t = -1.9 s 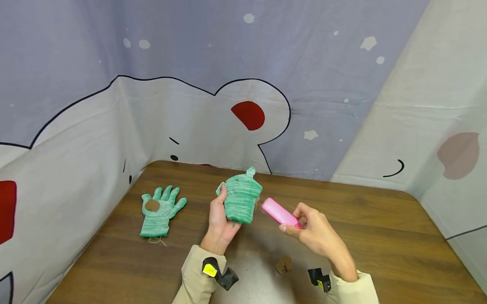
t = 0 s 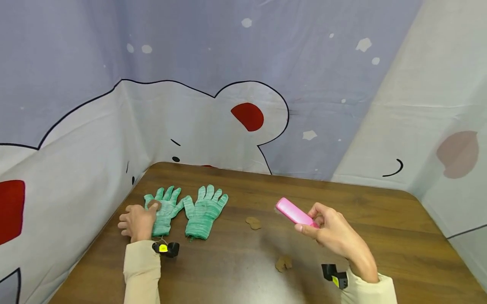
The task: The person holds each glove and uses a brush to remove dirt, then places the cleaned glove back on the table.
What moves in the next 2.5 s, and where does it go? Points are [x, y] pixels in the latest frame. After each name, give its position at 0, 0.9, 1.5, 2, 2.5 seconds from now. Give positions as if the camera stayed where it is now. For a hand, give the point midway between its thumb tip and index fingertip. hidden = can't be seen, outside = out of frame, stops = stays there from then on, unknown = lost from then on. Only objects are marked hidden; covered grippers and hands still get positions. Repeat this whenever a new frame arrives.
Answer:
green knit glove with loose thread: [164, 211] [165, 210] [166, 211] [167, 193] [207, 188]
brown dirt patch: [155, 204] hidden hidden [154, 181] [190, 176]
left hand: [147, 206] [153, 207] [153, 204] [162, 179] [196, 173]

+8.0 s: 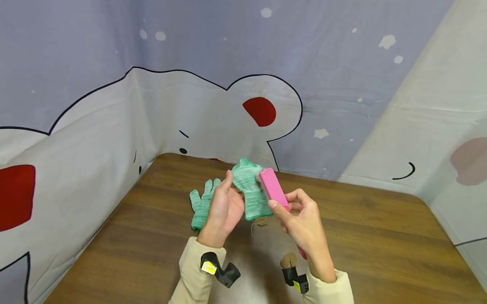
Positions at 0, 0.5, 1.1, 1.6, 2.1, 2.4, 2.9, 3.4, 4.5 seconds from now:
pink brush: [275, 191] [270, 192] [274, 191] [280, 189] [279, 188] [277, 190] [280, 190] [292, 192] [278, 189]
brown dirt patch: hidden hidden hidden [261, 177] [262, 176] [262, 178] [261, 178] [274, 183] hidden
left hand: [238, 168] [250, 173] [245, 170] [240, 170] [241, 168] [241, 168] [236, 167] [242, 171] [243, 170]
right hand: [275, 202] [270, 203] [274, 201] [280, 200] [279, 201] [278, 201] [280, 202] [292, 202] [278, 201]

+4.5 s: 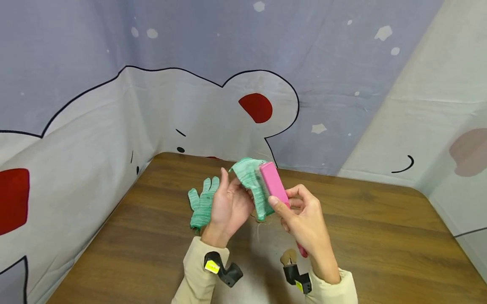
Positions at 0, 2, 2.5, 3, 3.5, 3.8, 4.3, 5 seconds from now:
pink brush: [275, 186] [256, 199] [255, 198] [253, 198] [253, 200] [271, 192] [289, 186] [273, 193]
green knit glove with loose thread: [253, 185] hidden [240, 190] [236, 191] [235, 186] [246, 205] [263, 219] [264, 191]
brown dirt patch: hidden hidden hidden hidden hidden hidden [261, 201] [253, 187]
right hand: [275, 198] [256, 210] [255, 211] [254, 211] [256, 211] [271, 203] [288, 198] [273, 204]

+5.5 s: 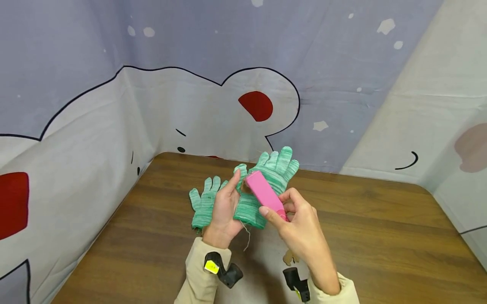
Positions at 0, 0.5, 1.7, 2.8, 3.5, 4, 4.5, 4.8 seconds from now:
pink brush: [266, 195] [267, 192] [275, 190] [264, 193] [274, 192] [260, 194] [270, 194] [269, 193]
green knit glove with loose thread: [265, 187] [257, 180] [253, 185] [256, 184] [249, 183] [257, 183] [245, 181] [247, 182]
brown dirt patch: [247, 187] [247, 182] [253, 179] [247, 183] [249, 178] [258, 177] [248, 179] [247, 180]
left hand: [247, 173] [242, 166] [246, 173] [244, 172] [235, 167] [241, 168] [228, 163] [231, 164]
right hand: [267, 206] [269, 203] [275, 201] [265, 203] [275, 202] [262, 204] [271, 204] [270, 204]

